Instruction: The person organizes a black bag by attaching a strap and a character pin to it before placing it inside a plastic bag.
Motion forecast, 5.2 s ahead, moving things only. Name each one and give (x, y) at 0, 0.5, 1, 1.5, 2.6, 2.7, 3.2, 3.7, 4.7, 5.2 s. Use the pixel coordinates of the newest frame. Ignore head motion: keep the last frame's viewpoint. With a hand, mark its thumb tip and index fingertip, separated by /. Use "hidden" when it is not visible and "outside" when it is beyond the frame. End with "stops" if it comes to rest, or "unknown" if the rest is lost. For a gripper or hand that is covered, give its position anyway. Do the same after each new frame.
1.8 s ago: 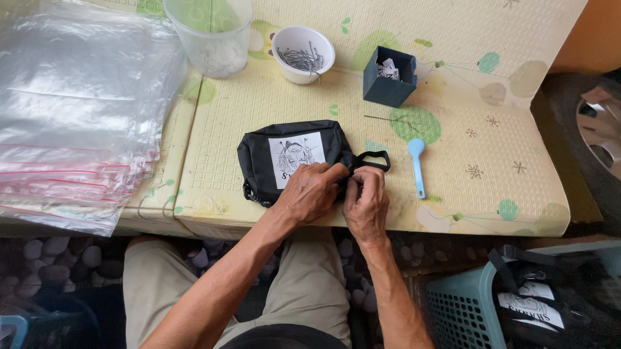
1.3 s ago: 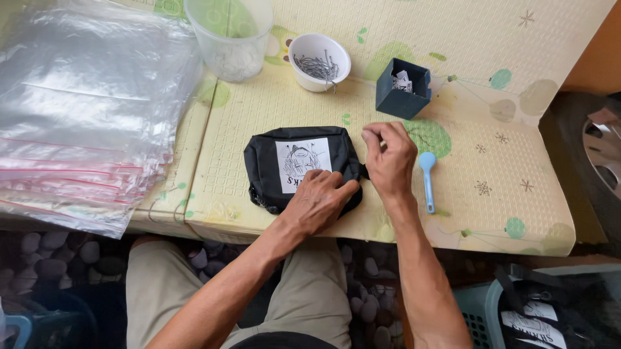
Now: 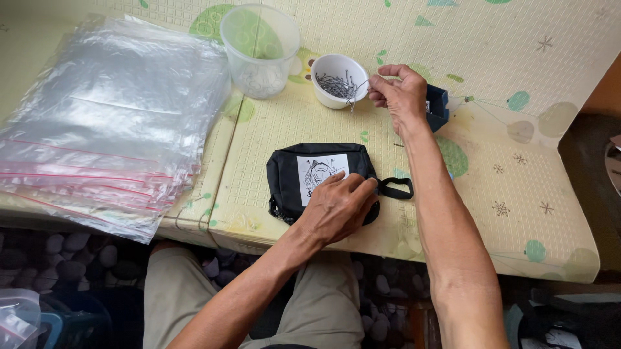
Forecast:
short metal ball chain: (361, 87) (356, 139) (343, 199) (336, 211) (337, 205) (337, 208) (346, 224) (345, 235) (355, 237) (395, 228)
left hand: (373, 196)/(374, 185) (345, 146)/(334, 135) (342, 196)/(330, 185) (340, 196)/(321, 178) (333, 202)/(324, 197) (333, 206)/(322, 200) (339, 217)/(326, 203) (346, 235)/(332, 212) (350, 230)/(337, 219) (388, 214)/(376, 199)
right hand: (370, 75)/(380, 71) (373, 130)/(376, 118) (348, 197)/(353, 185) (340, 216)/(341, 210) (338, 213)/(341, 202) (341, 214)/(342, 209) (356, 227)/(351, 227) (348, 239)/(343, 244) (358, 242)/(359, 240) (401, 230)/(399, 231)

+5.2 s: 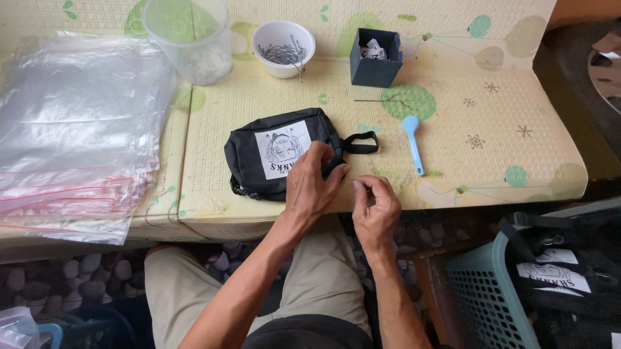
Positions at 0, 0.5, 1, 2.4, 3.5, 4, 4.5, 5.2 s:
short metal ball chain: (352, 179) (346, 164) (340, 162) (335, 161) (347, 157) (343, 158) (339, 161) (331, 165)
left hand: (346, 167)/(330, 155) (328, 160)/(326, 156) (326, 160)/(327, 154) (322, 163)/(324, 159) (331, 173)/(329, 161) (337, 167)/(327, 164) (327, 166)/(330, 161) (324, 166)/(330, 163)
right hand: (358, 180)/(357, 181) (351, 164)/(352, 165) (345, 163)/(344, 165) (341, 163)/(341, 167) (351, 158)/(351, 158) (351, 157)/(351, 159) (346, 161)/(347, 163) (335, 167)/(338, 169)

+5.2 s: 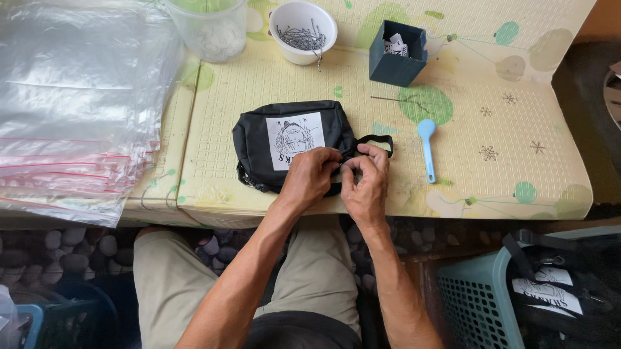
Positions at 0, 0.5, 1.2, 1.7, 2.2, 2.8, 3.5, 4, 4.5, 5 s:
left hand: (335, 163)/(342, 161) (336, 165)/(343, 162) (338, 164)/(335, 164) (336, 156)/(334, 159) (330, 149)/(328, 153) (330, 152)/(329, 152) (337, 161)/(342, 155) (337, 159)/(343, 154) (330, 152)/(329, 146) (330, 152)/(328, 147)
right hand: (347, 166)/(350, 169) (346, 167)/(349, 170) (344, 166)/(347, 168) (345, 166)/(346, 166) (344, 159)/(343, 155) (355, 168)/(354, 158) (353, 157)/(362, 151) (348, 155)/(365, 147) (353, 168)/(351, 163) (351, 168)/(352, 170)

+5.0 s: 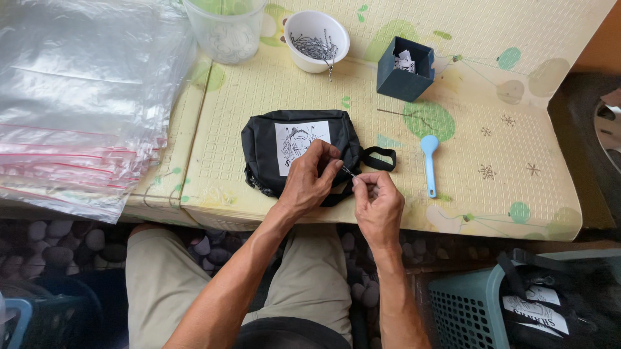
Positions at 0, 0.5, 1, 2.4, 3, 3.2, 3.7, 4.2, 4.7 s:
left hand: (339, 162)/(337, 156) (338, 163)/(342, 160) (338, 164)/(342, 159) (341, 168)/(346, 164) (341, 169)/(346, 166) (341, 169)/(347, 165) (340, 165)/(342, 155) stops

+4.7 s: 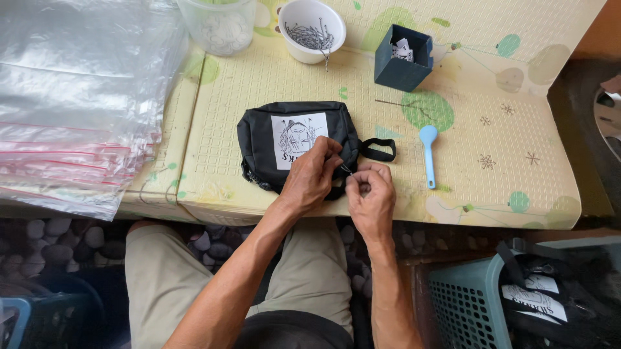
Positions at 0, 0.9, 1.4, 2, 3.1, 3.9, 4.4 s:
short metal ball chain: (346, 170) (341, 157) (333, 150) (328, 150) (319, 147) (319, 142) (320, 140)
left hand: (339, 160)/(339, 149) (335, 152)/(331, 145) (328, 146)/(322, 140) (318, 138)/(317, 135) (313, 140)/(308, 133) (203, 9)/(207, 5) outside/(214, 10)
right hand: (349, 178)/(352, 179) (347, 156)/(353, 149) (334, 150)/(336, 148) (333, 147)/(338, 146) (324, 149)/(328, 145) (324, 142)/(327, 139) (324, 140)/(327, 140)

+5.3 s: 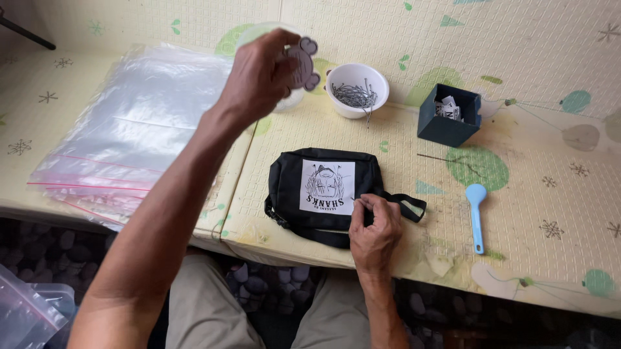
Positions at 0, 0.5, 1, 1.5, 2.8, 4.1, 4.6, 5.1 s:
short metal ball chain: (355, 200) (358, 204) (361, 203) (367, 198) stops
skull-and-crossbones character charm: (299, 65) (292, 60) (326, 163) (353, 185) (354, 196) stops
left hand: (288, 58)/(296, 45) (285, 62)/(286, 47) (327, 163)/(352, 158) (358, 188)/(361, 177) (356, 197)/(363, 192) (359, 202)/(370, 196) stops
right hand: (361, 200)/(362, 198) (364, 205)/(364, 204) (363, 203)/(370, 202) (368, 200)/(380, 200) stops

